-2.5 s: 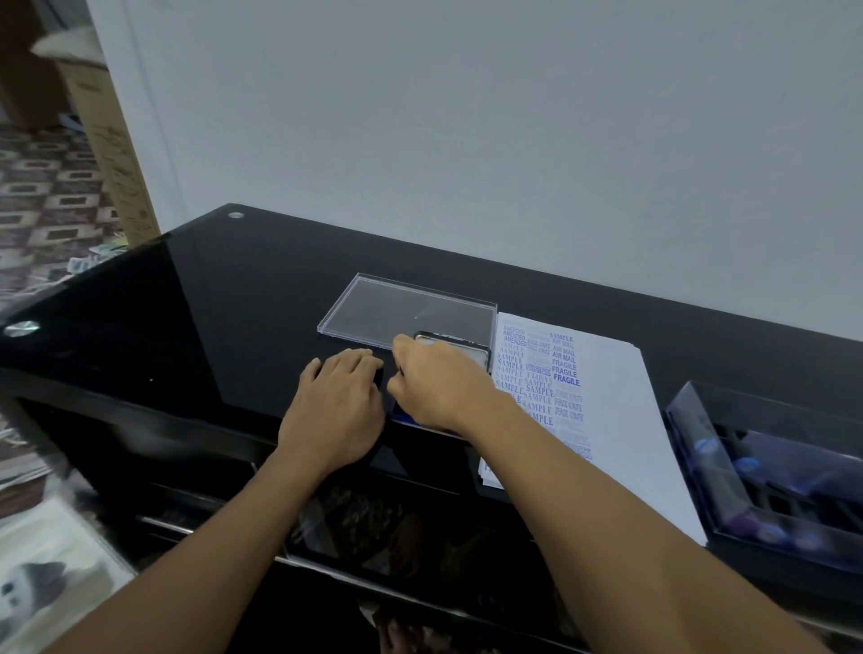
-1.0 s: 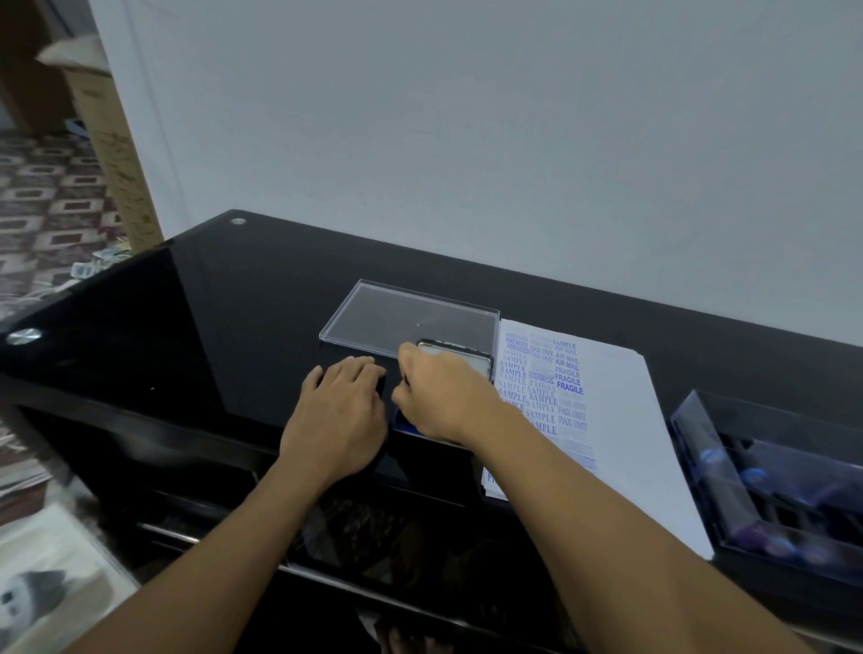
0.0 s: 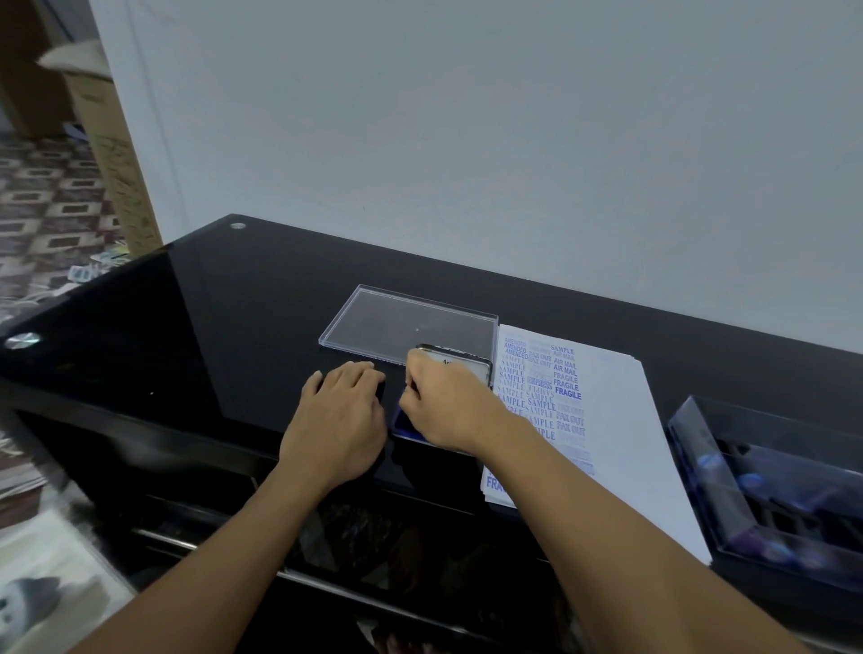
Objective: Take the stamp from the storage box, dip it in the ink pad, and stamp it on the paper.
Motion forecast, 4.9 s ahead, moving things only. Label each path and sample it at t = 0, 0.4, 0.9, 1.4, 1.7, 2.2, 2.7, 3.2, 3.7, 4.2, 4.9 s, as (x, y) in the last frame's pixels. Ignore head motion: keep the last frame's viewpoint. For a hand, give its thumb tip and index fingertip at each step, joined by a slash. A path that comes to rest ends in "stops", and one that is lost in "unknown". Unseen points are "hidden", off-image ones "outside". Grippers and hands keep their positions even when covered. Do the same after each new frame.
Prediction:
rubber stamp with purple knob: hidden (414, 385) (435, 375) (457, 366) (582, 330) (613, 335) (596, 346) (591, 350) stops
left hand: (371, 396)/(381, 375) (373, 397)/(382, 373) (369, 393)/(381, 371) (391, 329)/(411, 311) (488, 298)/(503, 287) (549, 316)/(550, 322) (549, 337)/(561, 344) (546, 340)/(561, 343) (550, 342)/(560, 344) (552, 340)/(562, 331) (552, 340)/(561, 336)
right hand: (408, 387)/(418, 386) (412, 387)/(419, 390) (408, 385)/(417, 386) (452, 356)/(460, 359) (578, 332)/(588, 341) (611, 322)/(627, 335) (587, 332)/(602, 336) (582, 334)/(597, 338) stops

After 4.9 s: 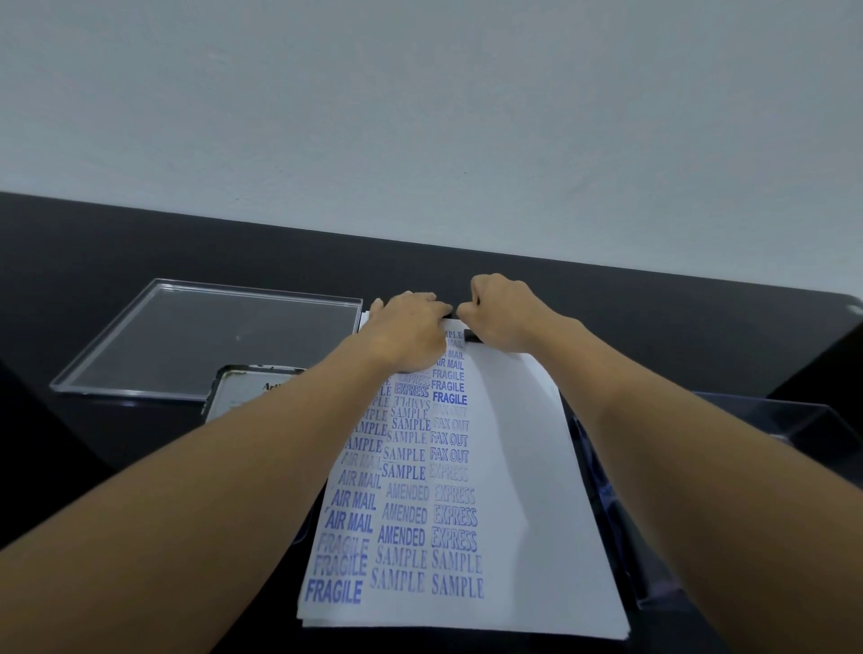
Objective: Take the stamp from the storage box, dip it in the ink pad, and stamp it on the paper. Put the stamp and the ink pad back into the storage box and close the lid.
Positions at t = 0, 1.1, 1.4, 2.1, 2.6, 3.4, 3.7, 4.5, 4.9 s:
rubber stamp with purple knob: (473, 334) (470, 336) (472, 335) (471, 337) (469, 336) (471, 337) (500, 299) (595, 297) (632, 306)
left hand: (434, 321)/(450, 313) (436, 322)/(450, 305) (433, 324)/(445, 331) (434, 323)/(450, 322) (435, 323)/(449, 322) (434, 324)/(450, 319) (428, 323)/(448, 307) (403, 242)/(404, 214) (419, 242)/(416, 211)
right hand: (465, 306)/(481, 313) (469, 311)/(484, 317) (466, 308)/(482, 313) (466, 307)/(480, 314) (465, 308)/(481, 315) (465, 308)/(484, 315) (495, 283)/(507, 293) (592, 270)/(609, 280) (629, 276)/(660, 290)

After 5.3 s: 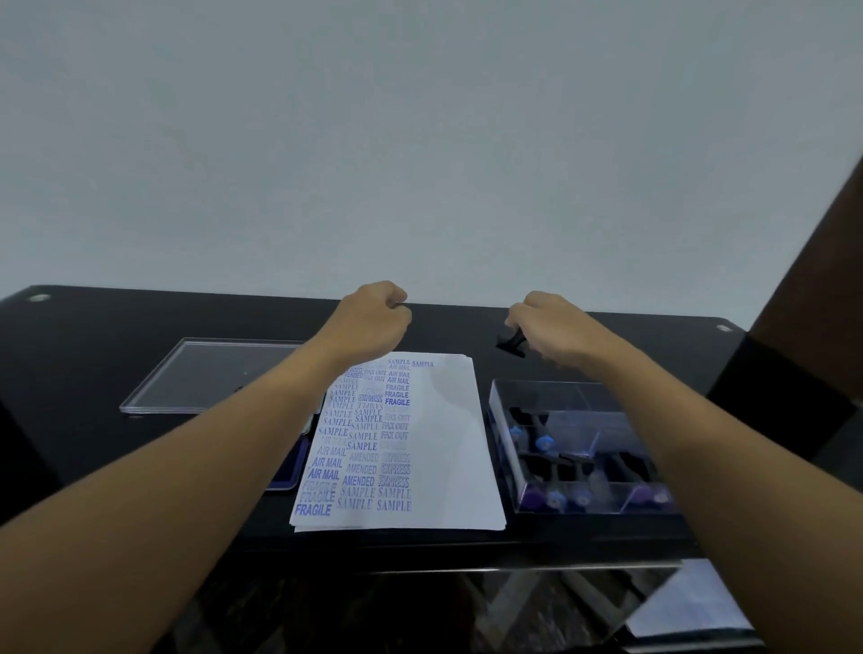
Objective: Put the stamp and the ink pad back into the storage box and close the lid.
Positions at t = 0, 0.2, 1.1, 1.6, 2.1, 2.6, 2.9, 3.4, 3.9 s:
rubber stamp with purple knob: (514, 341) (536, 355) hidden hidden hidden hidden hidden hidden hidden
Artline ink pad tin: (293, 461) (293, 461) (293, 461) (293, 461) (293, 461) (293, 461) (293, 461) (255, 441) (255, 440)
left hand: (401, 308)/(403, 291) (433, 324)/(435, 306) (520, 408)/(512, 379) (518, 407)/(515, 385) (378, 356)/(378, 332) (218, 358)/(227, 340) (211, 384)/(211, 396) (217, 397)/(217, 399) (219, 396)/(216, 398)
right hand: (513, 312)/(516, 329) (543, 327)/(540, 344) (552, 406)/(563, 406) (562, 402)/(572, 418) (512, 366)/(503, 375) (377, 372)/(373, 376) (330, 374)/(331, 387) (318, 377)/(314, 394) (314, 378)/(304, 400)

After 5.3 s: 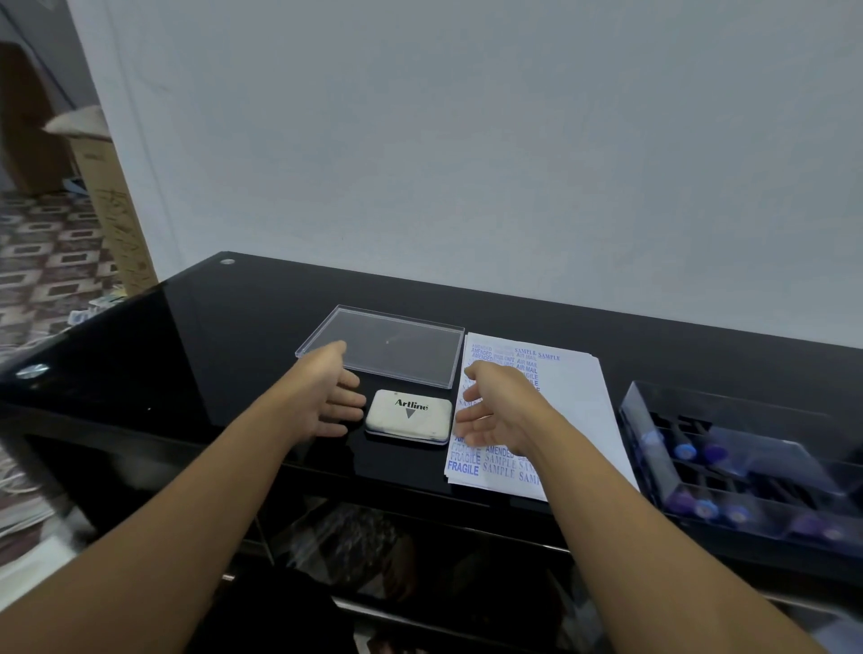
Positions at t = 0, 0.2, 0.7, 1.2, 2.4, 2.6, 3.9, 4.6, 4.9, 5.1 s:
Artline ink pad tin: (409, 417) (409, 417) (413, 404) (555, 386) (819, 429) (834, 432) (772, 453) stops
left hand: (344, 349)/(361, 387) (343, 346)/(363, 389) (373, 365)/(383, 391) (521, 355)/(525, 366) (789, 401)/(794, 399) (804, 407)/(813, 404) (656, 368)/(653, 382) (418, 339)/(417, 345) (343, 338)/(345, 345) (326, 333)/(326, 340)
right hand: (470, 380)/(464, 401) (461, 378)/(459, 398) (464, 377)/(455, 393) (610, 360)/(592, 376) outside/(852, 416) (858, 402)/outside (765, 399)/(762, 423) (518, 376)/(518, 385) (470, 369)/(465, 375) (453, 363)/(453, 361)

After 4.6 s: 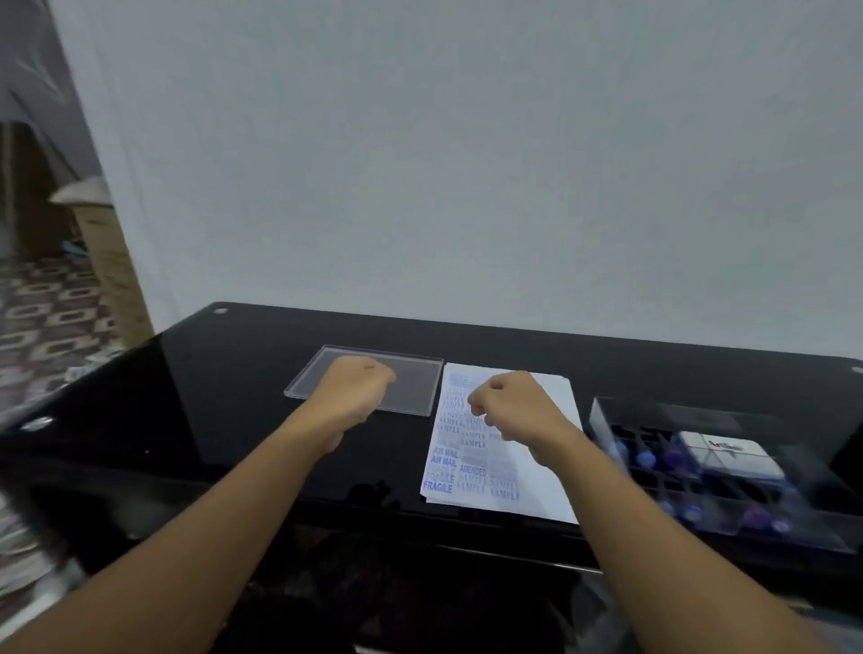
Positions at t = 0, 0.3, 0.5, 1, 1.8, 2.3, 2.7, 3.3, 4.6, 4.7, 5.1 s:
clear plastic box lid: (369, 380) (369, 380) (369, 380) (368, 388) (401, 354) (499, 327) (535, 351) (699, 403) (704, 449) stops
left hand: (388, 370)/(388, 375) (324, 374)/(326, 380) (310, 371)/(309, 377) (299, 373)/(299, 386) (313, 339)/(326, 340) (395, 304)/(416, 317) (457, 334)/(455, 328) (602, 387)/(605, 379) (614, 436)/(625, 448) (617, 437)/(630, 450) (617, 427)/(628, 446)
right hand: (482, 398)/(484, 407) (442, 395)/(438, 401) (426, 390)/(427, 389) (429, 392)/(428, 387) (492, 378)/(486, 371) (595, 355)/(586, 353) (653, 362)/(638, 363) (823, 433)/(820, 423) (838, 471)/(810, 476) (835, 476)/(811, 480) (827, 466)/(807, 477)

